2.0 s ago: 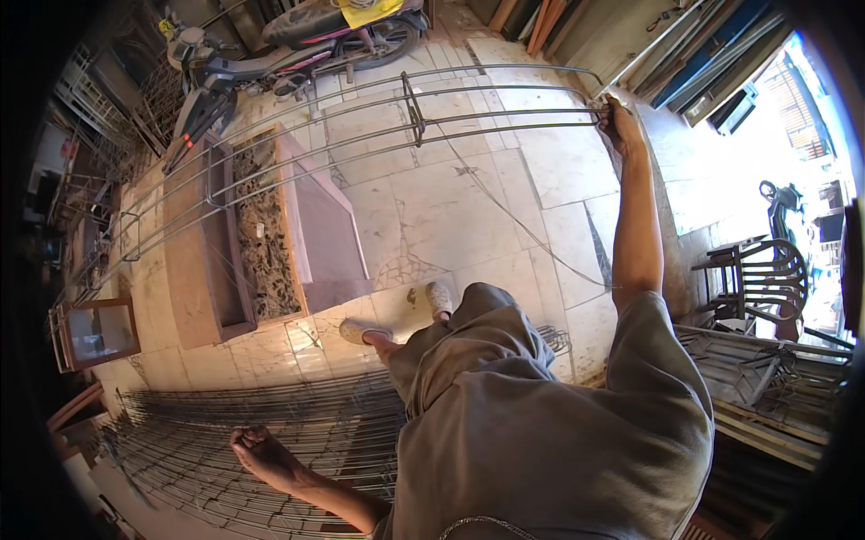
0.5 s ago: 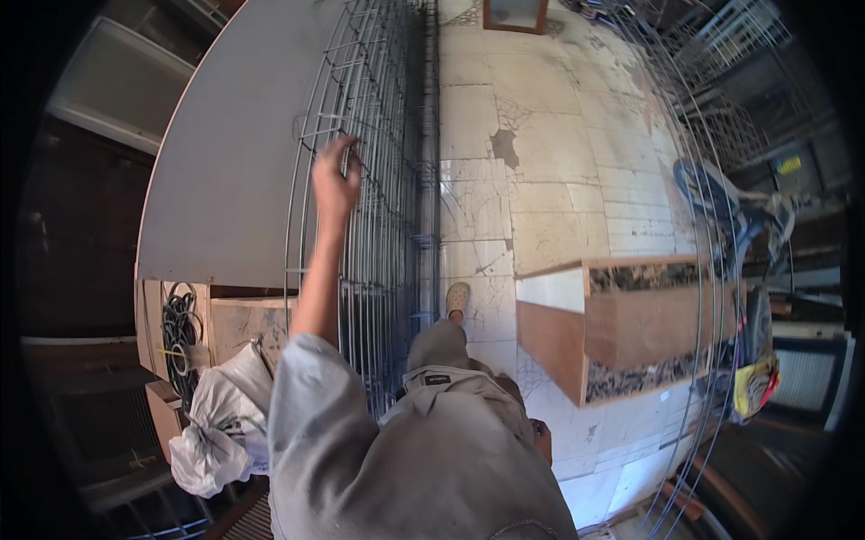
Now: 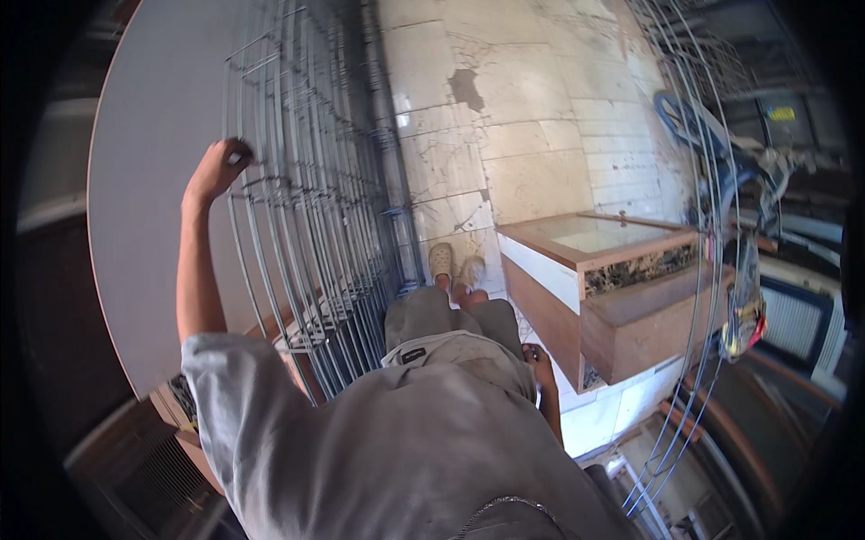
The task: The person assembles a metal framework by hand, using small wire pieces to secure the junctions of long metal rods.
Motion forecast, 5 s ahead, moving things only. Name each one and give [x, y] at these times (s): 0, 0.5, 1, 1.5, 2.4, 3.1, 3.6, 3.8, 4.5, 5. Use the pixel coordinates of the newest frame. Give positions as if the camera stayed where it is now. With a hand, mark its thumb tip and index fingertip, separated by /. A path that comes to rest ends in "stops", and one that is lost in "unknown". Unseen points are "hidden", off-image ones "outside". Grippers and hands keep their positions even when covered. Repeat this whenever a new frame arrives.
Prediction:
thin tie wire: [232, 138] [204, 86] outside [774, 205] hidden [720, 77] [724, 121] [732, 164] [757, 239] [793, 200]
left hand: [247, 158]/[249, 153] [197, 92]/[198, 84] unknown
right hand: [525, 347]/[524, 346] [514, 303]/[515, 295] [596, 243]/[590, 224] [750, 255]/[752, 243] [752, 300]/[728, 281] [681, 205]/[667, 204] [676, 207]/[660, 206] [669, 227]/[660, 228] [656, 346]/[651, 343] [697, 338]/[683, 345]

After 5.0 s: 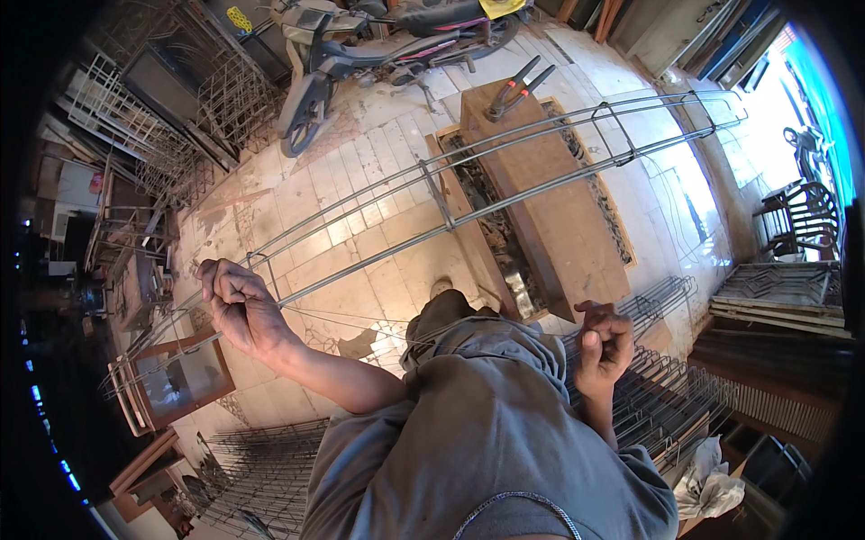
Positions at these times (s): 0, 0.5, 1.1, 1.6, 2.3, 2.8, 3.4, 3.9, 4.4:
thin tie wire: [372, 321] [381, 265] [356, 279] [348, 296] [358, 307] [448, 281] [489, 253] [469, 242] [460, 232]
left hand: [202, 281]/[198, 282] [301, 232]/[321, 220] [233, 244]/[240, 246] [223, 241]/[228, 245] [243, 237]/[250, 239] [432, 265]/[438, 271] [455, 228]/[443, 229] [457, 229]/[439, 236] [453, 229]/[454, 228]
right hand: [586, 335]/[593, 329] [414, 296]/[422, 254] [440, 309]/[444, 301] [434, 350]/[461, 331] [437, 361]/[463, 321] [464, 301]/[469, 297] [511, 284]/[518, 279] [471, 268]/[473, 265] [470, 248]/[468, 240]

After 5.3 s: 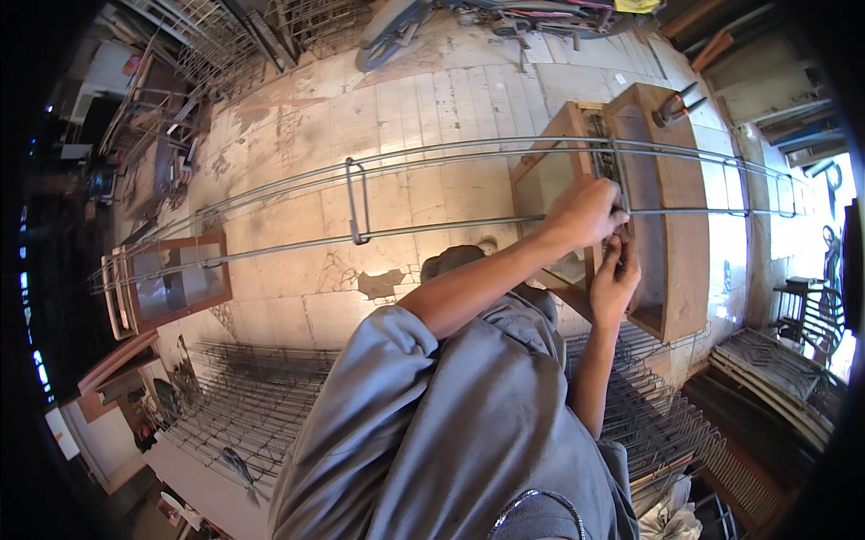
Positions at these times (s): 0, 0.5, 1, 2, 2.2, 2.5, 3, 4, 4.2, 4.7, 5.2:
thin tie wire: [623, 225] [610, 220] [613, 219] [622, 211] [621, 212] [620, 212] [616, 214] [609, 217] [609, 214] [604, 211] [599, 212]
left hand: [622, 218]/[609, 209] [606, 212]/[601, 207] [610, 218]/[602, 207] [617, 223]/[605, 208] [619, 222]/[603, 211] [614, 220]/[599, 208] [612, 224]/[597, 218] [606, 212]/[589, 217] stops
right hand: [614, 238]/[613, 226] [612, 236]/[614, 228] [616, 235]/[620, 233] [630, 183]/[631, 159] [635, 178]/[636, 150] [631, 183]/[633, 152] [633, 181]/[632, 149] [637, 222]/[635, 203] [630, 221]/[630, 192] [611, 222]/[602, 189] [595, 216]/[604, 207]

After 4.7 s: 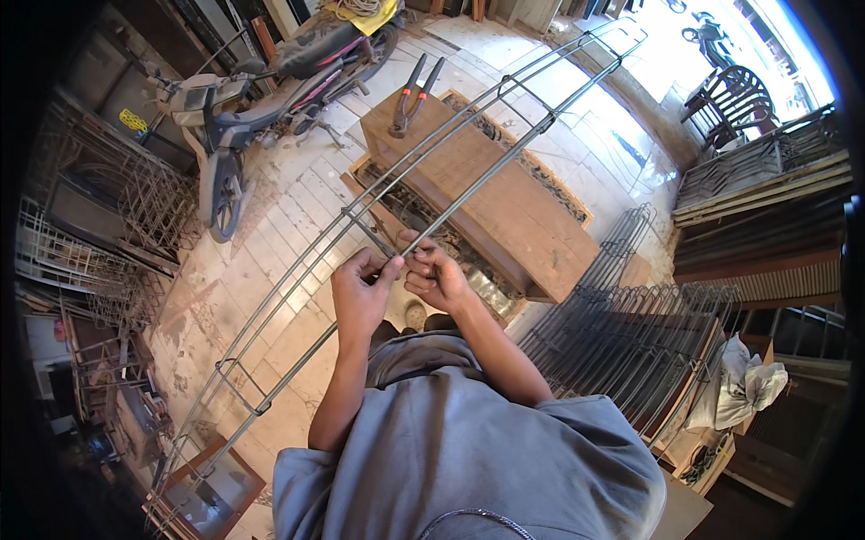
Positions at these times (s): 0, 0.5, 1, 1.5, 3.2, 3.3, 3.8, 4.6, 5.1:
left hand: [398, 261]/[386, 276] [397, 263]/[384, 276] [399, 266]/[390, 269] [401, 268]/[393, 270] [392, 249]/[397, 257] [390, 248]/[391, 250] [383, 226]/[392, 235] [384, 221]/[394, 233] [423, 263]/[423, 253]
right hand: [419, 257]/[396, 236] [408, 261]/[407, 249] [411, 262]/[409, 251] [417, 270]/[406, 253] [407, 260]/[408, 246] [406, 258]/[410, 247] [405, 250]/[410, 244] [424, 262]/[416, 253] [389, 300]/[397, 272]

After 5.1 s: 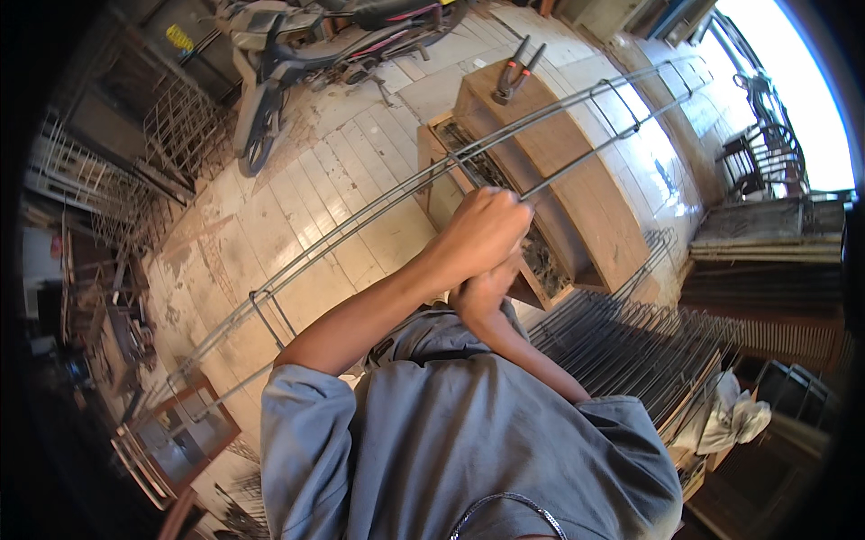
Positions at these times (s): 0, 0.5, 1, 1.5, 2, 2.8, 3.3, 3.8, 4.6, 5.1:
thin tie wire: [502, 216] [504, 225] [502, 219] [377, 189] [377, 189] [377, 189] [377, 189] [377, 189] hidden hidden
thin tie wire: hidden hidden hidden hidden hidden outside outside [370, 508] [385, 400] [336, 431]
left hand: [515, 225]/[514, 216] [481, 227]/[481, 215] [480, 223]/[478, 219] [466, 216]/[477, 215] [456, 206]/[469, 188] [399, 333]/[430, 309] [317, 421]/[341, 414] [233, 491]/[285, 465] [172, 479]/[178, 475] [212, 466]/[199, 450]
right hand: [463, 256]/[480, 230] [512, 239]/[526, 218] [528, 221]/[509, 210] [559, 287]/[542, 274] [552, 395]/[552, 384] outside outside [335, 515]/[332, 513] [413, 406]/[407, 407] [390, 455]/[381, 453]

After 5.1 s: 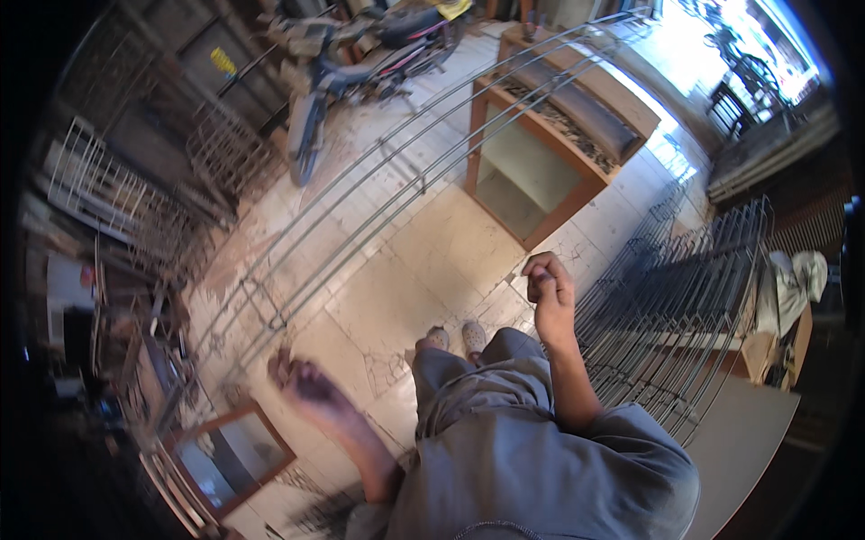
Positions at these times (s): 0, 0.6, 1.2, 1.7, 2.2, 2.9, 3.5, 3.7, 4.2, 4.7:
thin tie wire: [469, 272] [403, 314] [417, 325] [417, 322] [410, 323] [379, 324] [361, 325] [347, 341] [340, 347] hidden
left hand: [287, 370]/[270, 354] [325, 284]/[316, 262] [336, 289]/[327, 269] [345, 281]/[333, 266] [334, 277]/[324, 257] [426, 348]/[448, 358] [376, 326]/[392, 325] [363, 348]/[377, 345] [337, 356]/[340, 354] [401, 319]/[405, 311]
right hand: [538, 266]/[527, 272] [468, 340]/[477, 349] [477, 358]/[481, 364] [474, 366]/[477, 369] [469, 363]/[470, 365] [540, 299]/[530, 314] [612, 304]/[607, 320] [634, 285]/[627, 301] [641, 287]/[633, 302] [589, 293]/[589, 291]

